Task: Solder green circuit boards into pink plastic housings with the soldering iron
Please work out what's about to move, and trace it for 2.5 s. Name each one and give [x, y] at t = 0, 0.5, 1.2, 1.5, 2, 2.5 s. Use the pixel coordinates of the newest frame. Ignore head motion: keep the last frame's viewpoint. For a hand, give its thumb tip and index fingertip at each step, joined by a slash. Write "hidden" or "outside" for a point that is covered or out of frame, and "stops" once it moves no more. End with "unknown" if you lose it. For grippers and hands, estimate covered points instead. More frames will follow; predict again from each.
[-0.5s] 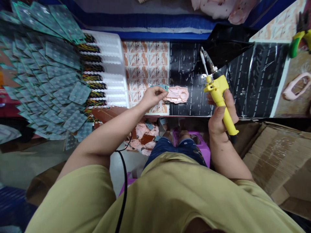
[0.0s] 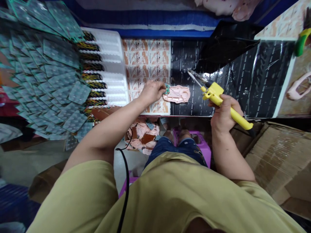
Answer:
yellow soldering iron: [216, 95] [194, 102] [186, 103] stops
right hand: [226, 100]/[220, 98] [194, 110]/[197, 98] [184, 115]/[187, 111] stops

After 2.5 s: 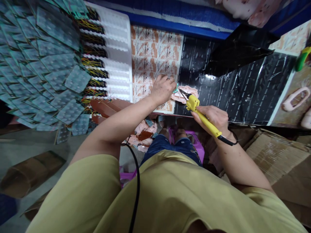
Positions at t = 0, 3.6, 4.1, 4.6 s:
yellow soldering iron: [194, 104] [267, 115] [267, 115] hidden
right hand: [192, 115]/[195, 112] [180, 132]/[183, 134] [166, 136]/[172, 136] [178, 133]/[181, 129]

